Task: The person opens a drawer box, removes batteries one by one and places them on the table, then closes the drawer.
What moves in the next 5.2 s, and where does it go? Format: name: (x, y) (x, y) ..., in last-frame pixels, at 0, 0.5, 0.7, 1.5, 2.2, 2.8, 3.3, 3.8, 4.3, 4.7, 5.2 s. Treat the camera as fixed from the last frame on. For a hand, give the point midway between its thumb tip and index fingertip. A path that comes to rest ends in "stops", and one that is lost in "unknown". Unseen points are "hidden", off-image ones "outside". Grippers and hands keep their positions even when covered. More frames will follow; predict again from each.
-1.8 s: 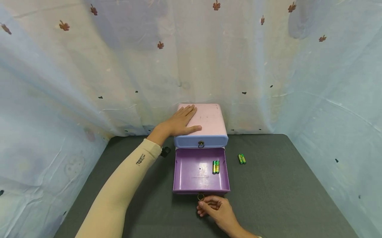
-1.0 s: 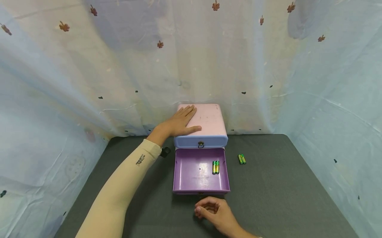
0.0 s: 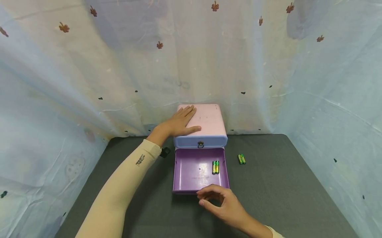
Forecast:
right hand: (197, 200) (206, 182) (209, 175) (213, 168) stops

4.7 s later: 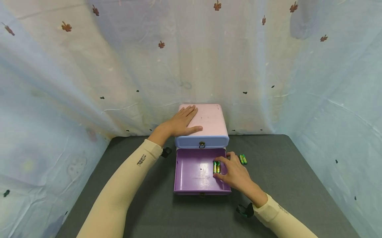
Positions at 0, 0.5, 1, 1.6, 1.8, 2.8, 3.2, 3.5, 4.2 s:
green and gold battery: (215, 167) (217, 166) (221, 165) (228, 166) (230, 166) (242, 169) (245, 169) stops
right hand: (212, 169) (214, 168) (218, 167) (225, 168) (228, 169) (239, 171) (243, 170) stops

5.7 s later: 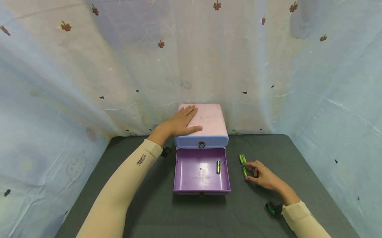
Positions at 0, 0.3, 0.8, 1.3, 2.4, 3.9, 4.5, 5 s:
right hand: (242, 173) (241, 170) (236, 166) (230, 166) (218, 170) stops

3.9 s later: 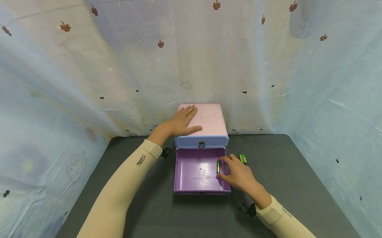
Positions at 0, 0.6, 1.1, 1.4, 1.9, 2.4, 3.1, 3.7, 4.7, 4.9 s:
green and gold battery: (218, 167) (219, 167) (219, 167) (219, 167) (221, 165) (226, 163) (236, 163) (241, 166) (249, 169) (249, 171)
right hand: (216, 169) (216, 169) (215, 169) (216, 169) (218, 167) (223, 165) (233, 165) (239, 168) (247, 170) (246, 172)

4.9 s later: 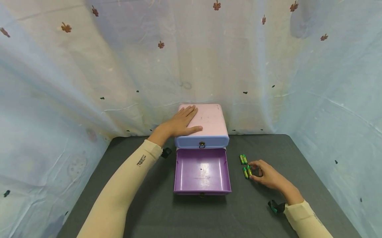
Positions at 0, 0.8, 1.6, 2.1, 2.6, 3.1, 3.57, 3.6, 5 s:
right hand: (247, 172) (247, 173) (247, 173) (246, 170) (242, 171) (237, 173) (231, 175) (230, 175) (219, 189)

